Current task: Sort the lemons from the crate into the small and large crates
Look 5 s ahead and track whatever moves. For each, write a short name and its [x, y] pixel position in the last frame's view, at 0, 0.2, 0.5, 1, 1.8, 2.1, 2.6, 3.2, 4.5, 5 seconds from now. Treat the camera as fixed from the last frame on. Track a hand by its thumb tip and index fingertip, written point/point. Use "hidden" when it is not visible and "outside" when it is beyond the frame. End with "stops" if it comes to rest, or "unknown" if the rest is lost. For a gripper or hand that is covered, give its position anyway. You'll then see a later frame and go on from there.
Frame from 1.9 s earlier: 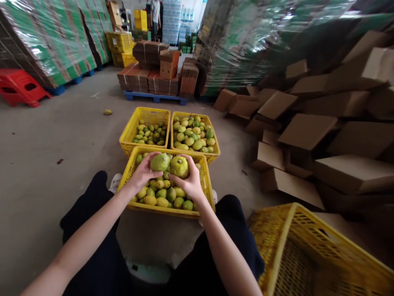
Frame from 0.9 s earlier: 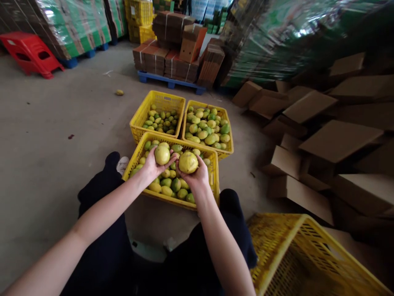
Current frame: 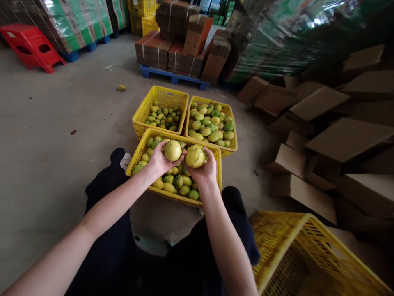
smooth yellow-green lemon: [172, 150] [167, 148] [176, 159] [173, 160] [186, 156] [184, 156] [202, 155] [200, 156] [188, 158] [185, 150]
large ridged yellow lemon: [196, 156] [204, 155] [193, 153] [191, 153] [164, 152] [165, 151] [168, 151] [166, 149] [167, 156] [169, 160]
left hand: [168, 142]/[178, 141] [164, 137]/[175, 137] [172, 144]/[180, 147] [170, 145]/[182, 146] [161, 137]/[171, 146] [160, 134]/[167, 141] [166, 141]/[179, 145] [164, 139]/[175, 140] [167, 140]/[176, 137] [169, 146]/[176, 143]
right hand: [204, 145]/[197, 147] [214, 141]/[201, 141] [191, 147]/[193, 140] [163, 167]/[171, 146] [179, 163]/[186, 146] [175, 164]/[187, 143] [207, 147]/[199, 149] [205, 150]/[196, 149] [187, 152]/[192, 147] [170, 157]/[179, 143]

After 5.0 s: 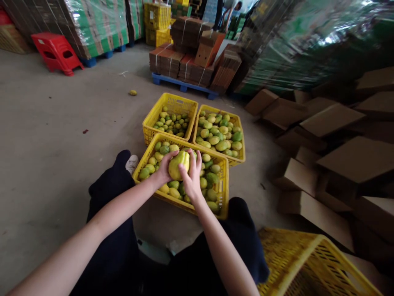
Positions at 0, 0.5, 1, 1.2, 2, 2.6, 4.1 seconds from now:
smooth yellow-green lemon: [195, 157] [183, 157] [170, 158] [169, 155] [172, 157] [173, 154] [182, 177]
large ridged yellow lemon: [179, 165] [167, 173] [184, 164] [189, 160] [194, 167] [196, 164] [226, 165]
right hand: [180, 163]/[189, 150] [158, 177]/[171, 160] [175, 167]/[186, 152] [179, 165]/[190, 151] [200, 158]/[196, 152] [202, 159]/[195, 152] [231, 158]/[225, 151]

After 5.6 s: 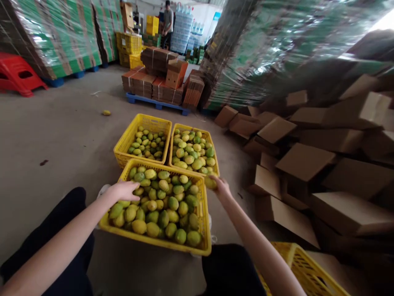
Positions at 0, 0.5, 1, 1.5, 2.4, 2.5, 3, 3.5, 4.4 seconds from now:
large ridged yellow lemon: [211, 182] [209, 164] stops
pale yellow lemon: hidden hidden hidden [137, 174] [128, 168] [127, 171] [140, 170] [152, 190] [162, 194]
large green lemon: hidden hidden hidden hidden hidden [152, 186] [154, 182] [187, 194] [182, 195]
left hand: [138, 199]/[139, 188] [133, 193]/[131, 186] [139, 197]/[139, 190] [136, 191]/[146, 171] [128, 177]/[131, 160] [128, 177]/[131, 160] [144, 181]/[144, 160] [159, 197]/[158, 184] [159, 186]/[165, 187]
right hand: [207, 178]/[209, 174] [201, 169]/[202, 165] [160, 192]/[164, 186] [149, 188]/[155, 179] unknown

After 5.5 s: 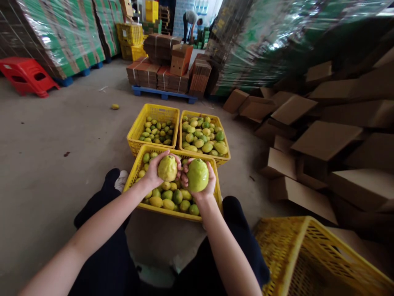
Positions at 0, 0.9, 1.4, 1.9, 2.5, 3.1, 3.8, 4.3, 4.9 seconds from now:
pale yellow lemon: [167, 169] [171, 170] [166, 163] [165, 164] [164, 165] [167, 184] [171, 182] [165, 167] [165, 163]
large green lemon: [198, 175] [202, 174] [207, 171] [202, 168] [213, 185] [209, 196] [206, 189] [195, 172] [197, 169]
left hand: [170, 149]/[175, 161] [172, 151]/[178, 161] [166, 151]/[174, 153] [166, 153]/[173, 153] [164, 152]/[172, 154] [176, 171]/[181, 187] [175, 165]/[187, 167] [163, 159]/[171, 157] [165, 150]/[170, 152]
right hand: [206, 159]/[188, 165] [208, 159]/[193, 162] [209, 158]/[199, 160] [206, 154]/[191, 153] [223, 168]/[217, 174] [216, 176]/[200, 188] [207, 164]/[196, 174] [199, 162]/[194, 159] [201, 158]/[196, 157]

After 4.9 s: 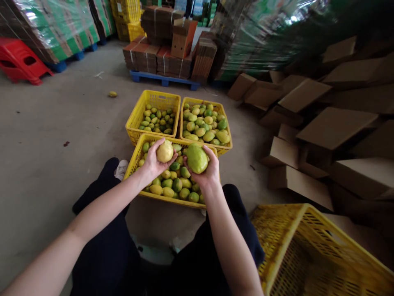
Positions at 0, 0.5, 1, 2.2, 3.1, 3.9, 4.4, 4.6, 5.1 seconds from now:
pale yellow lemon: [164, 151] [165, 156] [165, 148] [169, 147] [163, 154] [166, 168] [194, 161] [189, 163] [188, 163]
large green lemon: [197, 158] [193, 159] [196, 152] [196, 154] [191, 155] [176, 153] [161, 149] [168, 157] [172, 160]
left hand: [164, 139]/[169, 140] [162, 137]/[167, 140] [162, 140]/[169, 133] [163, 140]/[174, 134] [164, 140]/[167, 139] [168, 146]/[176, 140] [158, 133]/[167, 137] [167, 139]/[174, 146] [172, 147]/[181, 155]
right hand: [202, 146]/[196, 145] [201, 145]/[193, 144] [203, 145]/[191, 139] [205, 149]/[198, 139] [194, 145]/[194, 139] [156, 174]/[159, 157] [202, 145]/[192, 149] [198, 148]/[187, 154] [200, 153]/[187, 155]

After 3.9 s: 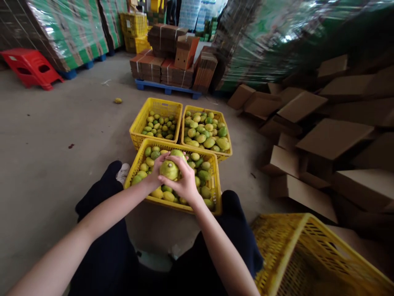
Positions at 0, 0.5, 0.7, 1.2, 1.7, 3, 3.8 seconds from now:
pale yellow lemon: [169, 170] [195, 164] [190, 166] [190, 167] [187, 168] stops
large green lemon: [177, 157] [164, 152] [170, 160] stops
left hand: [170, 150]/[178, 145] [161, 138]/[170, 141] [170, 143]/[176, 150] [175, 150]/[182, 159] [175, 153]/[181, 160] [174, 151]/[181, 159] [173, 149]/[179, 158]
right hand: [158, 176]/[162, 159] [203, 149]/[193, 153] [199, 153]/[188, 158] [201, 157]/[188, 159] [199, 159]/[186, 160] stops

